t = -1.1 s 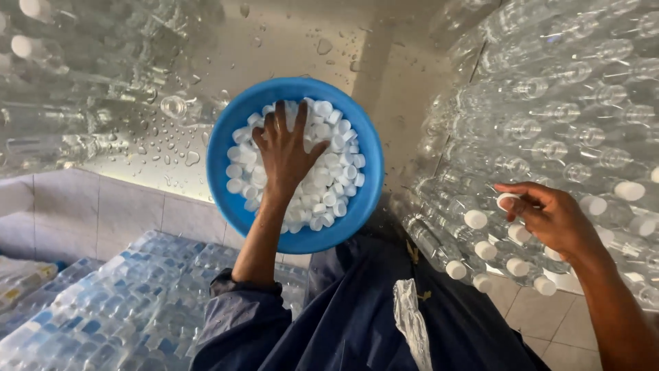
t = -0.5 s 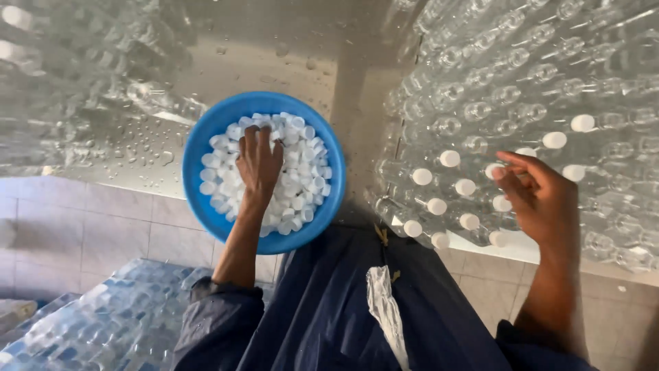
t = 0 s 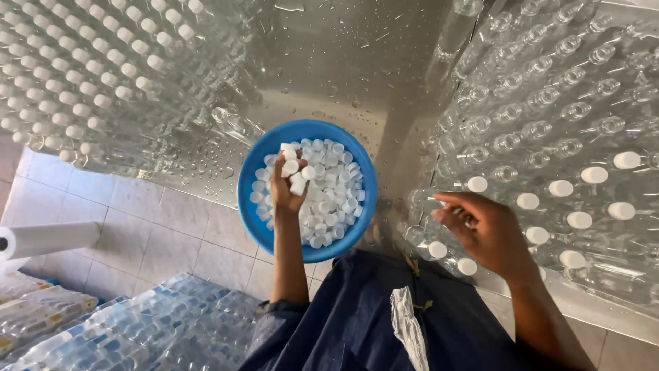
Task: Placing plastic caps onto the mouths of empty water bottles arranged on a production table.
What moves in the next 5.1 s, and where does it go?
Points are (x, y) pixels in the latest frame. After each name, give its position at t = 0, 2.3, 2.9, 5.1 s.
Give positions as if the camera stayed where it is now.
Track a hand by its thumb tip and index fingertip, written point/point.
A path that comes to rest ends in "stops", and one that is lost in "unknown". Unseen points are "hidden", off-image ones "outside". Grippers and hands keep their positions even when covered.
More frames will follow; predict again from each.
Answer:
handful of white caps: (295, 170) (413, 201) (403, 220) (346, 185)
white bottle cap: hidden (432, 171) (484, 168) hidden
left hand: (282, 154)/(287, 151) (420, 185)/(429, 180) (405, 206)/(425, 191) (339, 166)/(345, 155)

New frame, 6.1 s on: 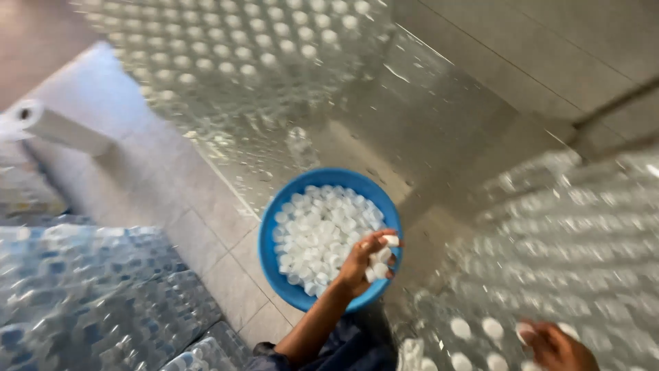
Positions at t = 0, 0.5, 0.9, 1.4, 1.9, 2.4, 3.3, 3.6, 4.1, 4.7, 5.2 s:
handful of white caps: (379, 261) (435, 341) (471, 277) (489, 281) (480, 267) (478, 299) hidden hidden (571, 281) hidden hidden
white bottle cap: hidden (468, 329) (513, 290) (509, 291) (498, 286) (518, 297) hidden hidden hidden hidden hidden
left hand: (386, 237)/(394, 232) (460, 326)/(465, 325) (487, 287)/(495, 274) (502, 294)/(513, 286) (495, 288)/(493, 272) (485, 310)/(498, 294) (543, 285)/(546, 284) (545, 285)/(545, 284) (613, 299)/(601, 287) (567, 316)/(569, 306) (577, 324)/(573, 314)

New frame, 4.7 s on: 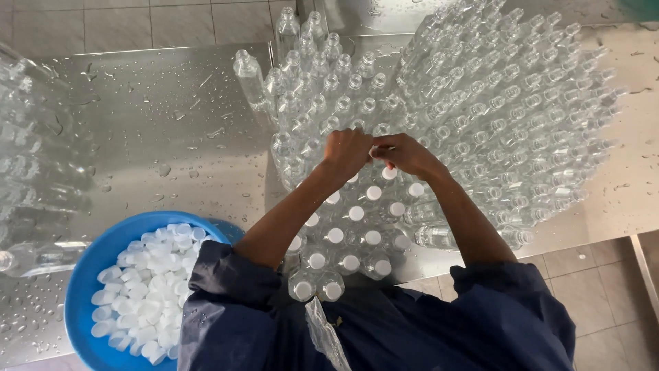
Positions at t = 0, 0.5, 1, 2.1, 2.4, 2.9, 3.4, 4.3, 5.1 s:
white bottle cap: hidden hidden hidden hidden (396, 136) (448, 151) hidden hidden hidden
left hand: (366, 158)/(362, 151) (372, 158)/(365, 155) (364, 152)/(362, 157) (364, 150)/(367, 128) (402, 152)/(398, 116) (434, 159)/(443, 129) (428, 161)/(424, 162) (355, 120)/(382, 136) (311, 149)/(307, 134)
right hand: (375, 152)/(369, 144) (371, 153)/(368, 151) (368, 153)/(364, 151) (367, 146)/(373, 141) (397, 144)/(392, 123) (448, 155)/(443, 143) (441, 152)/(438, 151) (377, 180)/(372, 167) (321, 138)/(317, 132)

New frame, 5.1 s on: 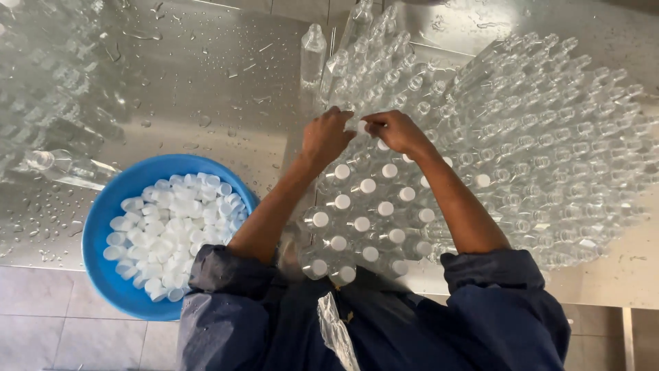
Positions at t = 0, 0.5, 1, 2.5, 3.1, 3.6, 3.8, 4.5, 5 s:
handful of white caps: hidden hidden hidden (322, 139) (323, 129) (319, 143) (321, 136) (330, 113) (333, 104)
white bottle cap: hidden hidden hidden hidden hidden (329, 140) (350, 106) (340, 114) (342, 122)
left hand: (351, 134)/(351, 118) (362, 142)/(357, 137) (361, 126)/(355, 119) (339, 146)/(332, 140) (343, 140)/(331, 132) (320, 124)/(329, 120) (313, 119)/(324, 112) (342, 118)/(339, 114) (348, 123)/(344, 117)
right hand: (366, 124)/(362, 118) (357, 126)/(357, 127) (361, 123)/(363, 118) (344, 148)/(345, 142) (346, 140)/(346, 138) (328, 145)/(330, 129) (345, 118)/(349, 103) (342, 114)/(345, 117) (346, 116)/(347, 119)

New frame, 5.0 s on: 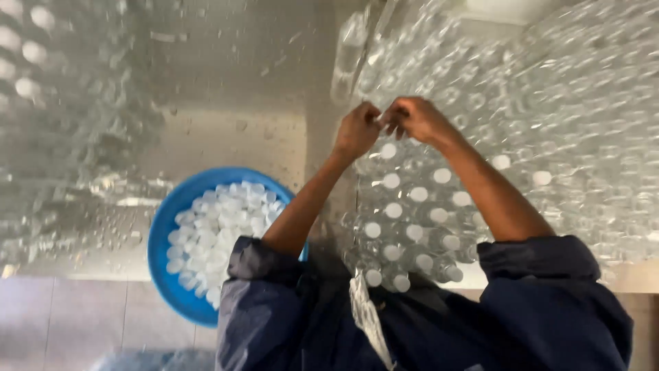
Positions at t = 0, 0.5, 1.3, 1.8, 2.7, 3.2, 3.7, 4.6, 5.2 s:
handful of white caps: hidden hidden hidden hidden hidden (253, 205) (339, 209) (277, 207) (272, 206)
white bottle cap: hidden hidden hidden hidden hidden hidden (353, 182) (487, 129) (485, 128)
left hand: (385, 119)/(380, 113) (376, 103)/(379, 67) (404, 100)/(398, 99) (408, 106)/(398, 103) (264, 216)/(237, 202) (222, 196)/(242, 178) (320, 183)/(342, 167) (254, 199)/(271, 188) (246, 196)/(263, 185)
right hand: (385, 116)/(386, 118) (385, 117)/(378, 90) (406, 110)/(400, 94) (409, 103)/(405, 102) (437, 152)/(439, 137) (407, 193)/(405, 182) (353, 189)/(355, 174) (495, 114)/(478, 124) (485, 126)/(475, 123)

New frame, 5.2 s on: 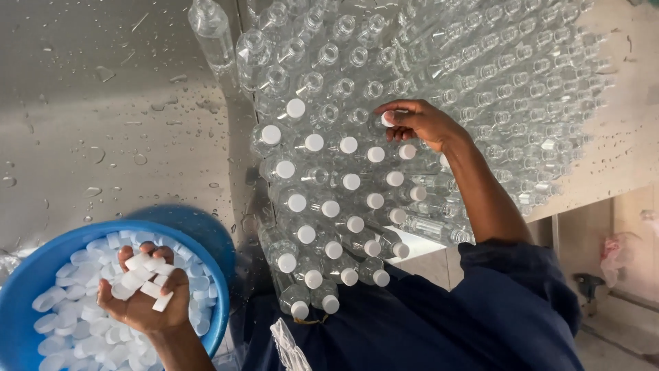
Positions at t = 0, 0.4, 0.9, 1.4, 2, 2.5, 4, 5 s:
handful of white caps: (147, 278) (236, 252) (274, 291) (207, 294) (203, 279) (303, 291) (243, 270) (303, 286)
white bottle cap: hidden hidden (308, 252) (422, 109) (416, 110) (421, 115) stops
white bottle cap: hidden hidden hidden hidden hidden hidden (361, 122) (384, 144)
left hand: (104, 279)/(125, 257) (200, 237)/(243, 213) (250, 262)/(294, 233) (171, 280)/(208, 254) (167, 263)/(198, 245) (272, 253)/(322, 267) (207, 241)/(241, 247) (286, 257)/(313, 256)
right hand: (387, 120)/(377, 115) (385, 126)/(385, 112) (314, 257)/(306, 231) (415, 117)/(419, 98) (415, 109)/(414, 109) (315, 272)/(304, 245) (356, 122)/(352, 112) (341, 224)/(324, 200)

